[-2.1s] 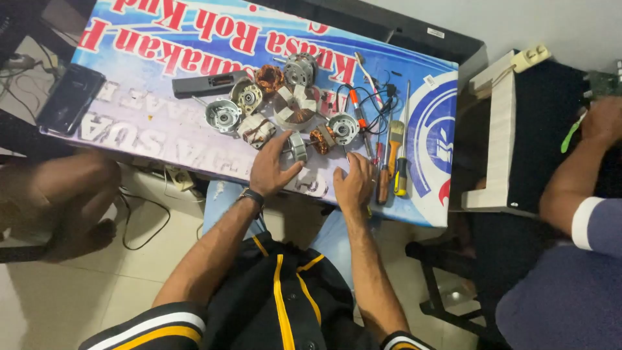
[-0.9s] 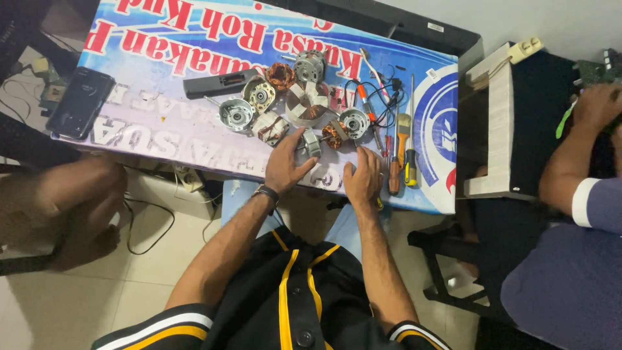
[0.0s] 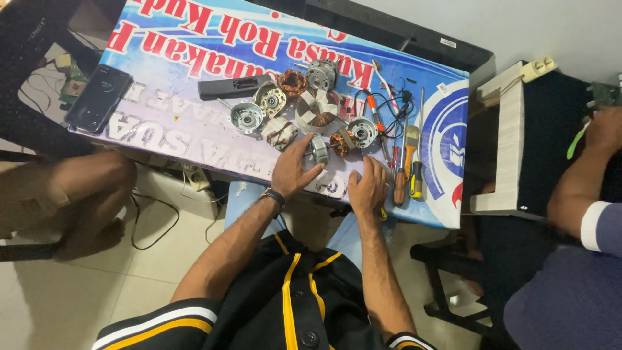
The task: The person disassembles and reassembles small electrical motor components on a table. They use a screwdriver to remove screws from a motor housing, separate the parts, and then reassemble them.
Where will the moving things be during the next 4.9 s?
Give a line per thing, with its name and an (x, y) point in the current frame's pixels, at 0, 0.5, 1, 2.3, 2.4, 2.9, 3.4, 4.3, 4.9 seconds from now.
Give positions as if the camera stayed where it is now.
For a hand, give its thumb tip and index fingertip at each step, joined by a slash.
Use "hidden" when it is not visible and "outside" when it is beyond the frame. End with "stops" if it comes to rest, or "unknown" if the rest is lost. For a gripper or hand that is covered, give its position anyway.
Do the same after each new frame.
rotor with shaft and silver end cap: (320, 149) (320, 149) (320, 149) (318, 150) (312, 155) (301, 182) (338, 187) (332, 206) (332, 200)
left hand: (323, 166)/(312, 134) (323, 166)/(312, 134) (324, 167)/(313, 135) (322, 170)/(311, 137) (319, 173)/(307, 140) (299, 194)/(300, 172) (337, 217)/(346, 162) (319, 209)/(363, 195) (326, 189)/(355, 200)

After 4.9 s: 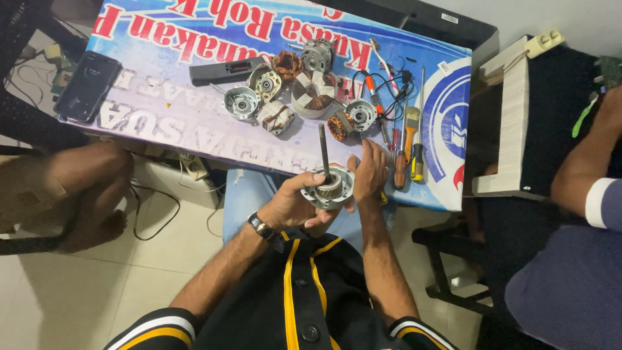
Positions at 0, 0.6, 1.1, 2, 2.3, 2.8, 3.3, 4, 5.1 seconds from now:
rotor with shaft and silver end cap: (328, 186) (322, 174) (325, 170) (317, 151) stops
square stator with copper windings: (340, 125) (340, 125) (340, 125) (342, 127) (357, 121) (407, 158) (408, 158) (400, 158) (360, 147)
left hand: (322, 174)/(352, 184) (311, 152)/(338, 176) (305, 150)/(341, 172) (315, 141)/(328, 148) (313, 144)/(326, 150) (313, 144)/(327, 151) (312, 145)/(327, 151) (312, 144)/(327, 151) (315, 144)/(316, 149)
right hand: (352, 157)/(363, 141) (353, 158)/(363, 142) (352, 158)/(362, 142) (334, 137)/(353, 119) (357, 123)/(367, 111) (402, 145)/(389, 133) (406, 144)/(385, 139) (396, 145)/(376, 142) (363, 144)/(368, 140)

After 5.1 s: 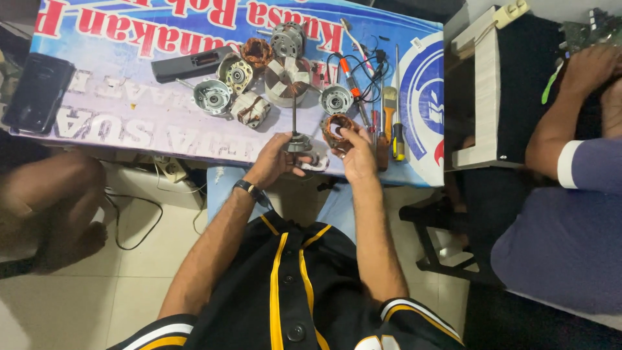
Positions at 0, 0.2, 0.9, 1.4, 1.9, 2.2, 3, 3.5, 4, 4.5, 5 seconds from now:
rotor with shaft and silver end cap: (297, 143) (297, 143) (297, 143) (298, 143) (305, 140) (350, 126) (399, 139) (375, 129) (373, 129) (369, 124) (361, 133)
square stator with copper windings: (339, 131) (364, 123) (349, 130) (354, 125) (354, 125) (354, 125) (354, 125) (354, 125) (354, 125) (349, 117) (349, 117)
left hand: (292, 133)/(294, 137) (292, 133)/(294, 138) (292, 133)/(296, 138) (292, 130)/(298, 138) (280, 130)/(294, 137) (285, 130)/(307, 139) (293, 136)/(306, 139) stops
right hand: (341, 127)/(346, 123) (363, 119)/(375, 113) (343, 139)/(345, 118) (326, 147)/(334, 127) (295, 151)/(312, 127) (335, 144)/(351, 116) (401, 155)/(392, 130) (378, 145)/(364, 126) (373, 147)/(367, 115) (360, 134)/(375, 103) (358, 148)/(385, 122)

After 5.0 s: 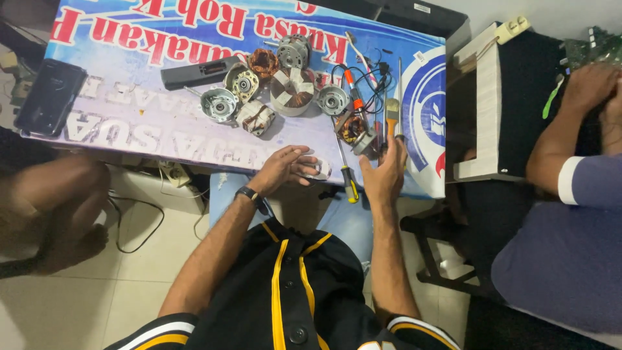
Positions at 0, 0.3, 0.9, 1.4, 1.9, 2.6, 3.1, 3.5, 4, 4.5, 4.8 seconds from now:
black and yellow screwdriver: (345, 169) (345, 169) (350, 175) (349, 219) (349, 215) (346, 206) (360, 190) (370, 178) (359, 194) (351, 218) (343, 218)
silver motor end cap with side pin: (220, 104) (220, 104) (220, 104) (220, 104) (220, 104) (173, 94) stops
black remote control: (200, 73) (200, 73) (200, 73) (200, 73) (200, 73) (200, 73) (200, 73) (199, 68) (246, 19) (292, 128) (297, 145)
left hand: (300, 149)/(309, 149) (301, 151)/(308, 150) (301, 152)/(308, 152) (301, 153)/(308, 152) (232, 124)/(224, 116) (193, 114)/(171, 94) (267, 52)/(262, 37) (219, 76)/(213, 62) (252, 16)/outside (283, 104)/(292, 106) (287, 120)/(293, 126)
right hand: (359, 160)/(387, 135) (352, 172)/(371, 149) (347, 190)/(353, 178) (342, 219)/(351, 221) (346, 215)/(352, 224) (347, 214)/(353, 222) (347, 211)/(352, 218) (348, 210)/(354, 220) (348, 212)/(353, 219) (348, 213)/(352, 221) (329, 201)/(340, 197)

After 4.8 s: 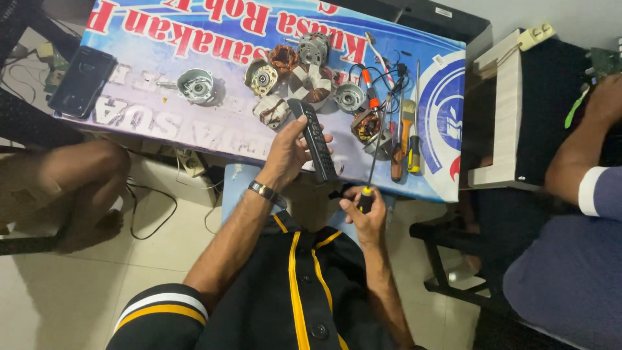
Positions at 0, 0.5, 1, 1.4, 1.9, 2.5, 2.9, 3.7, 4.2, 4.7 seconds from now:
black and yellow screwdriver: (367, 191) (359, 177) (356, 177) (347, 173) (362, 172) (348, 170) (343, 174) (352, 173) (369, 162) (321, 182)
black remote control: (314, 140) (319, 147) (323, 145) (320, 147) (326, 158) (319, 154) (320, 154) (320, 159) (332, 149) (299, 160)
left hand: (306, 117)/(311, 123) (322, 137)/(323, 128) (322, 137)/(325, 123) (328, 151)/(322, 124) (321, 167)/(320, 145) (322, 156)/(317, 140) (322, 158)/(314, 138) (315, 147)/(314, 145) (308, 150)/(315, 147) (308, 150)/(303, 144)
right hand: (342, 199)/(352, 196) (333, 188)/(347, 174) (337, 184)/(350, 179) (325, 185)/(341, 174) (354, 179)/(353, 173) (339, 175)/(338, 170) (330, 183)/(334, 180) (333, 182)/(337, 179) (346, 171)/(352, 164) (306, 199)/(323, 183)

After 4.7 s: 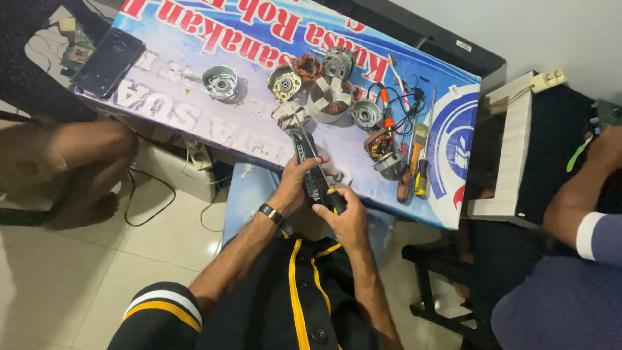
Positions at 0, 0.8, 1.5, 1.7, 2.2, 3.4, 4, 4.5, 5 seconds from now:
black and yellow screwdriver: (330, 192) (336, 223) (340, 218) (340, 221) (340, 217) (353, 221) (361, 194) (352, 188) (359, 185)
black remote control: (311, 167) (255, 57) (262, 30) stops
assembled silver motor: (338, 63) (338, 63) (338, 63) (342, 62) (357, 27) (334, 95) stops
left hand: (324, 158)/(318, 152) (245, 30)/(249, 37) (357, 72)/(330, 36) (353, 77)/(328, 52) (359, 27)/(344, 28) (312, 82)/(336, 107) (322, 77)/(338, 114) (323, 90)/(308, 114) (338, 112)/(352, 79)
right hand: (314, 206)/(332, 193) (330, 229)/(335, 229) (334, 222)/(337, 221) (335, 226)/(337, 225) (334, 222)/(337, 223) (347, 226)/(348, 221) (363, 210)/(364, 189) (351, 200)/(355, 184) (358, 198)/(363, 181)

